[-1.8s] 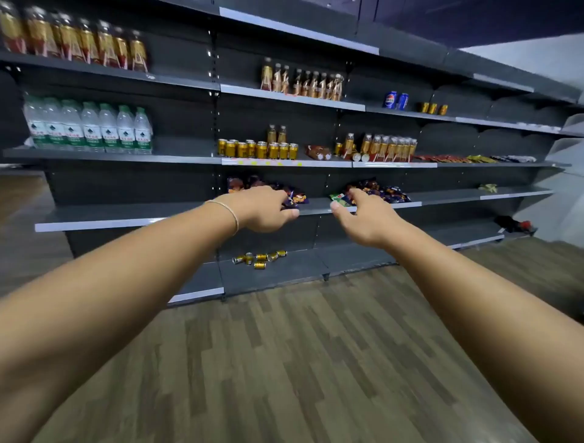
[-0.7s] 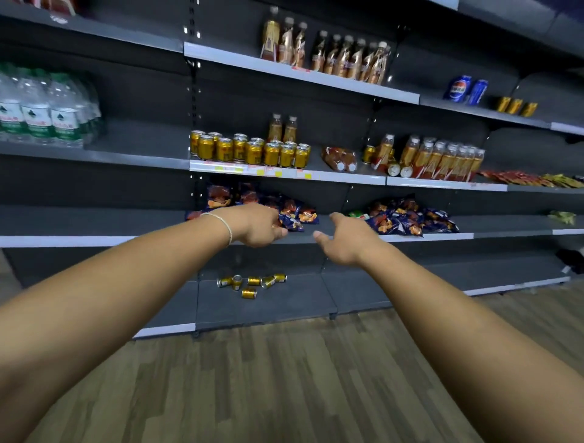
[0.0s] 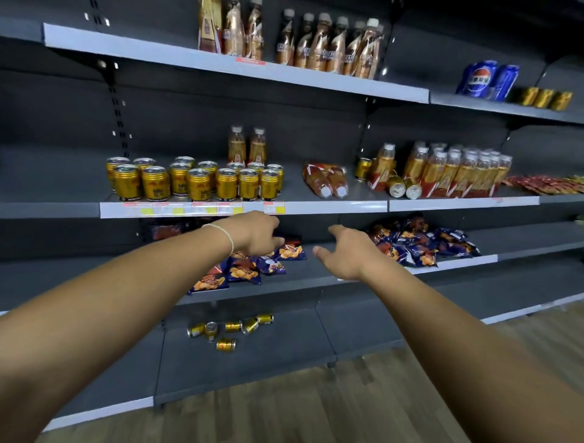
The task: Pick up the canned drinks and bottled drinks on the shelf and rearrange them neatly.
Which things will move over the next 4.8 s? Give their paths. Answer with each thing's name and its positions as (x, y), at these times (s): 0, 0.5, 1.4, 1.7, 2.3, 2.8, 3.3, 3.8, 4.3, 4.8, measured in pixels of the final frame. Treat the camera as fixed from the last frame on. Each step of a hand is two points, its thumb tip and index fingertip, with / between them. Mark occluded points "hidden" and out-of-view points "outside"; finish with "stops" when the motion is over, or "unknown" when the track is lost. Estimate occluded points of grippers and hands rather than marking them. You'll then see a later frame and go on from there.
gold drink can: (269, 185) (269, 185) (267, 199) (269, 197) (314, 163) (420, 182) (468, 203) (493, 202) (510, 198) (518, 187)
gold drink can: (276, 175) (276, 175) (276, 175) (276, 180) (343, 159) (453, 192) (498, 210) (519, 203) (523, 192) (516, 186)
left hand: (284, 239)/(272, 232) (300, 205)/(288, 201) (279, 178)/(271, 173) (277, 187)/(271, 171) (327, 156)/(320, 143) (438, 171)/(431, 167) (489, 190)/(481, 187) (511, 189)/(503, 187) (525, 187)/(516, 184) (528, 183)/(518, 177)
right hand: (314, 247)/(332, 231) (333, 214)/(338, 204) (283, 173)/(277, 160) (278, 181)/(268, 162) (344, 161)/(344, 145) (453, 188)/(450, 176) (501, 206)/(500, 192) (525, 197)/(520, 189) (529, 189)/(525, 180) (518, 184)/(514, 180)

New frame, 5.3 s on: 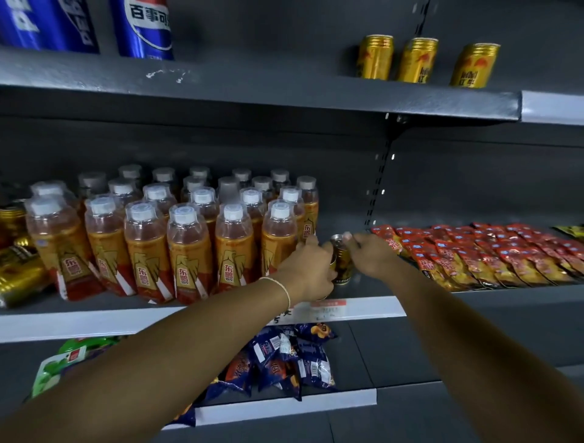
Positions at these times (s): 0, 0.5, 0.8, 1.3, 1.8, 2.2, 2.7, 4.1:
gold drink can: (328, 274) (325, 278) (322, 272) (311, 283) (311, 283) (311, 283) (311, 283) hidden
gold and red drink bottle: (235, 248) (235, 248) (235, 248) (233, 257) (242, 256) (241, 254) (71, 354) outside
gold and red drink bottle: (279, 240) (279, 240) (279, 240) (282, 252) (287, 261) (292, 265) (177, 342) outside
left hand: (332, 271)/(327, 249) (321, 269)/(318, 241) (303, 283)/(316, 261) (232, 235)/(239, 217) (260, 244)/(262, 210) (239, 268)/(261, 222) (29, 328)/(55, 286) outside
right hand: (344, 235)/(345, 251) (354, 247)/(340, 237) (333, 219)/(331, 223) (257, 243)/(275, 210) (272, 253)/(285, 223) (267, 245)/(288, 206) (105, 329)/(129, 286) outside

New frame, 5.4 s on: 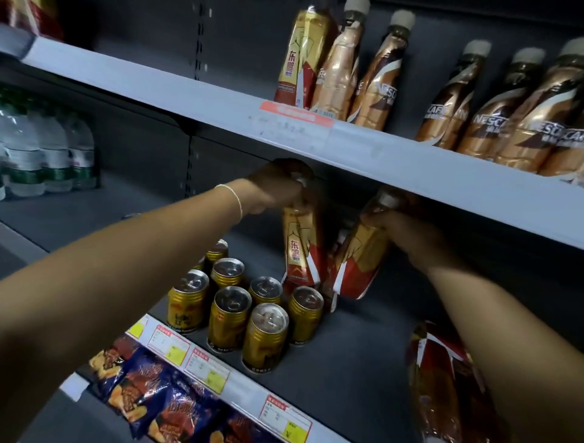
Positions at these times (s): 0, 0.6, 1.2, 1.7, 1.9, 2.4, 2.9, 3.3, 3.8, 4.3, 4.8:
gold drink can: (266, 292) (266, 292) (266, 292) (266, 292) (266, 292) (269, 295) (297, 303) (379, 373) outside hidden hidden
gold drink can: (305, 314) (305, 314) (305, 314) (305, 314) (305, 314) (309, 318) (382, 342) (466, 404) outside hidden hidden
gold and red drink bottle: (301, 236) (249, 216) (251, 242) (250, 243) (245, 227) (245, 227) (245, 227) (245, 227) (245, 227) hidden hidden
gold and red drink bottle: (362, 248) (274, 234) (270, 251) (278, 242) (278, 242) (278, 242) (278, 242) (278, 242) (278, 242) hidden hidden
left hand: (311, 208)/(315, 196) (260, 193)/(260, 182) (260, 220)/(258, 206) (255, 226)/(256, 200) (264, 243)/(259, 247) (290, 289)/(275, 289) (309, 296)/(305, 279) (406, 351)/(390, 327) outside unknown
right hand: (356, 215)/(370, 207) (263, 215)/(286, 189) (274, 227)/(285, 212) (297, 247)/(290, 231) (299, 284)/(290, 270) (304, 324)/(305, 284) (382, 354)/(390, 305) (469, 413)/(475, 347) outside unknown

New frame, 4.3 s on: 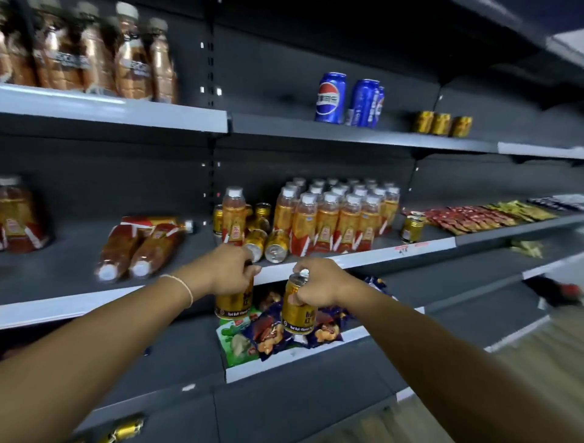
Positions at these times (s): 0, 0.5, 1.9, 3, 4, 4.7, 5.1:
gold drink can: (235, 295) (372, 287) (388, 234) (387, 231) (387, 231) hidden hidden
gold drink can: (299, 305) (424, 300) (399, 229) (398, 229) (398, 229) hidden hidden
gold and red drink bottle: hidden (374, 209) (374, 209) (375, 207) (397, 192) (376, 235) (282, 308)
gold and red drink bottle: (389, 210) (389, 210) (389, 210) (386, 204) (406, 190) (393, 235) (308, 297)
left hand: (258, 264)/(246, 270) (393, 261)/(377, 259) (395, 223)/(385, 218) (384, 199)/(376, 187) (396, 187)/(398, 163) (383, 210)/(370, 186) (288, 270)/(269, 249)
right hand: (290, 297)/(293, 273) (424, 293)/(418, 274) (400, 231)/(394, 218) (387, 199)/(388, 187) (406, 189)/(411, 164) (386, 215)/(375, 193) (300, 278)/(274, 252)

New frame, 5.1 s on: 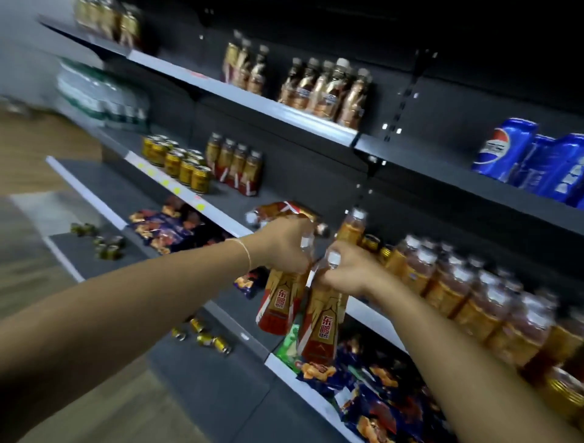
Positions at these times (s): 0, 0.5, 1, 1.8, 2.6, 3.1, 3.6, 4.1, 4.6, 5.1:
gold drink can: (189, 171) (189, 171) (189, 171) (189, 171) (189, 171) (189, 171) (189, 171) (189, 173) (193, 177) (215, 174)
gold drink can: (201, 179) (201, 179) (201, 179) (201, 179) (201, 179) (201, 179) (202, 178) (208, 176) (224, 183) (238, 187)
gold and red drink bottle: (284, 288) (184, 245) (201, 188) (220, 148) (221, 162) stops
gold and red drink bottle: (322, 312) (231, 245) (239, 193) (241, 170) (229, 167) stops
left hand: (307, 261)/(311, 240) (200, 209)/(205, 194) (207, 164)/(208, 148) (216, 129)/(218, 126) (220, 149)/(227, 143) (216, 153)/(221, 143) (200, 151)/(204, 156) (193, 165)/(198, 168) (191, 173)/(204, 166) (217, 171)/(224, 160)
right hand: (315, 279)/(322, 252) (222, 220)/(233, 209) (236, 172)/(241, 168) (238, 157)/(241, 157) (225, 154)/(229, 157) (225, 153)/(241, 153) (206, 163)/(213, 166) (202, 177)/(213, 170) (220, 186)/(236, 173) (236, 187)/(256, 174)

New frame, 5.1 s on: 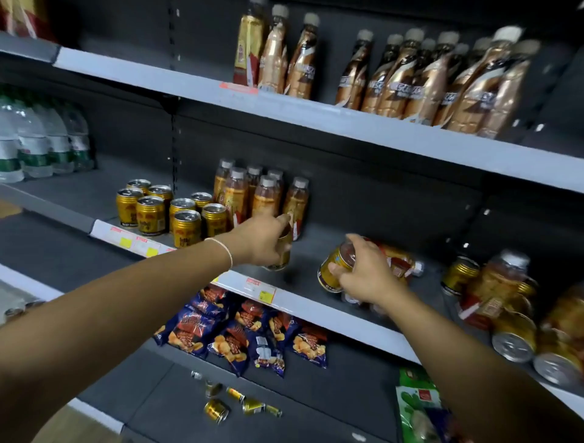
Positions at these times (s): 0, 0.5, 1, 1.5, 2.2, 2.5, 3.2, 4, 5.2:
gold drink can: (278, 248) (381, 322) outside outside outside outside outside outside outside
gold drink can: (337, 267) (452, 372) outside outside outside outside outside outside outside
left hand: (289, 247)/(285, 221) (408, 317)/(404, 296) outside outside outside outside outside outside outside
right hand: (331, 266)/(347, 234) (440, 359)/(460, 350) outside outside outside outside outside outside outside

